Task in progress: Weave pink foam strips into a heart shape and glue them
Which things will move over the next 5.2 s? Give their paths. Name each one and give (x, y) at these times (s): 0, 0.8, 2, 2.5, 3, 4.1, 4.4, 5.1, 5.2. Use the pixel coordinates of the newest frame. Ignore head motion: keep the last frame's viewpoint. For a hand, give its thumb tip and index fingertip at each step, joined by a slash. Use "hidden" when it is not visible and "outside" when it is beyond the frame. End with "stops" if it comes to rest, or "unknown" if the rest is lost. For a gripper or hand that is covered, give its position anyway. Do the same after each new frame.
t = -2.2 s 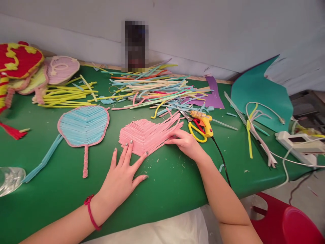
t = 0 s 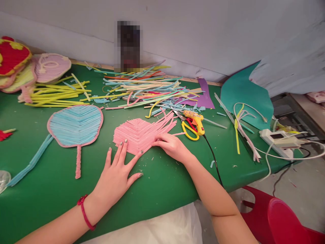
bent pink strip: (149, 147) (151, 147) (154, 145) (155, 147) (142, 120) (148, 137) (152, 136) stops
right hand: (158, 143)/(152, 146) (165, 139)/(159, 141) (178, 131)/(175, 130) (171, 141)/(170, 141) (178, 123)/(175, 125) (152, 143)/(148, 142) (166, 132)/(160, 140) (183, 120)/(170, 125) (177, 124)/(161, 120)

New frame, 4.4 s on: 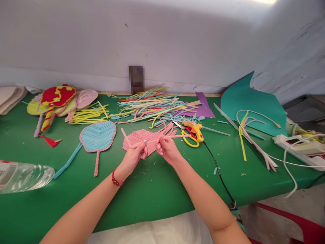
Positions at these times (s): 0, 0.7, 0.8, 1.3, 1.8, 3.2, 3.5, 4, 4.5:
bent pink strip: (151, 140) (150, 140) (150, 140) (156, 143) (155, 143) (155, 146) (157, 147) stops
left hand: (148, 141)/(146, 155) (146, 141)/(147, 154) (146, 140)/(147, 153) (152, 146)/(152, 157) (150, 145)/(152, 158) (153, 148)/(150, 163) stops
right hand: (160, 136)/(158, 144) (174, 127)/(166, 132) (169, 130)/(159, 128) (157, 139)/(141, 139) (174, 128)/(161, 131) (156, 147)/(155, 146) (158, 148)/(158, 147) (173, 139)/(172, 139) (187, 133)/(185, 135)

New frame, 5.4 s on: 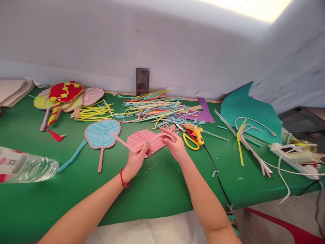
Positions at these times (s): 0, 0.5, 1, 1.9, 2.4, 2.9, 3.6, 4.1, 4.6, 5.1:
bent pink strip: (151, 139) (151, 135) (160, 135) (147, 142) (157, 148) (162, 147) (167, 150) (159, 138) (160, 142) (162, 144)
left hand: (150, 142)/(152, 153) (148, 139)/(152, 145) (159, 150)/(157, 143) (142, 141)/(147, 149) (153, 149)/(152, 158) (156, 152)/(153, 164) (158, 156)/(155, 167) (153, 144)/(153, 154) (155, 144)/(154, 153) (158, 147)/(156, 157)
right hand: (165, 138)/(163, 131) (182, 129)/(178, 129) (190, 124)/(189, 125) (172, 129)/(164, 128) (160, 139)/(146, 140) (178, 128)/(163, 133) (197, 123)/(183, 125) (207, 123)/(185, 122) (162, 136)/(150, 145) (173, 129)/(162, 130)

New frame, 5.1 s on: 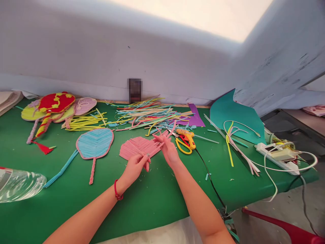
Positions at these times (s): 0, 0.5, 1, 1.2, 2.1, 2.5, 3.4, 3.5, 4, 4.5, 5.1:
bent pink strip: (155, 150) (157, 152) (159, 157) (159, 157) (163, 162) (162, 161) (152, 149) (153, 150) (150, 158) (147, 163) (149, 161)
left hand: (151, 154)/(150, 163) (152, 156)/(151, 166) (153, 160)/(153, 170) (153, 160)/(152, 171) (158, 164)/(154, 174) (157, 162)/(154, 173) (148, 152)/(148, 161) (149, 153)/(149, 161) (142, 171)/(134, 184) (140, 187)/(142, 183) (144, 181)/(142, 165)
right hand: (164, 136)/(154, 136) (184, 129)/(174, 129) (189, 129)/(179, 129) (189, 130)/(184, 128) (197, 130)/(190, 130) (197, 130)/(190, 128) (167, 136)/(163, 135) (163, 138)/(161, 138) (153, 146)/(156, 148) (152, 151)/(156, 153) (156, 150)/(160, 152)

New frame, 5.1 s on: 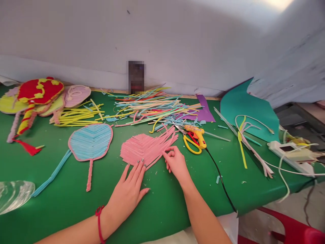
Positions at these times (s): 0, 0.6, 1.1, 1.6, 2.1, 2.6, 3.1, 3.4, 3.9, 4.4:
pink woven heart: (145, 147) (145, 147) (145, 147) (145, 147) (145, 149) (136, 139) (150, 131) (144, 127) (139, 132) (139, 131)
bent pink strip: (154, 162) (117, 201) stops
yellow hot glue gun: (198, 133) (197, 131) (200, 128) (165, 133) (167, 132) (170, 131) (185, 127) (192, 126) (170, 138) (167, 139)
left hand: (149, 187)/(147, 168) (148, 186)/(148, 168) (144, 178)/(147, 165) (126, 144)/(125, 145) (135, 144)/(137, 142) (124, 139)/(128, 136) (134, 136)/(136, 129) (139, 143)/(142, 134) (136, 141)/(139, 132) (135, 141)/(139, 131)
right hand: (162, 150)/(166, 152) (199, 136)/(202, 139) (206, 134)/(204, 133) (167, 138)/(167, 136) (168, 137)/(168, 136) (171, 136)/(171, 137) (176, 136)/(185, 136) (179, 136)/(191, 136) (163, 150)/(175, 143) (161, 151)/(172, 143)

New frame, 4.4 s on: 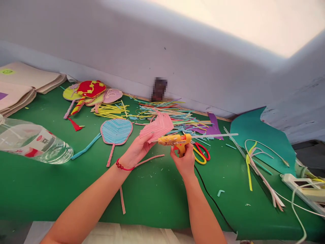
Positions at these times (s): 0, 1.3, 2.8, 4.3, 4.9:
yellow hot glue gun: (177, 140) (183, 140) (191, 138) (198, 135) (199, 135)
right hand: (172, 148)/(181, 144) (176, 147)/(187, 143) (183, 144)/(193, 143) (190, 143)/(198, 143) (191, 141)/(198, 143)

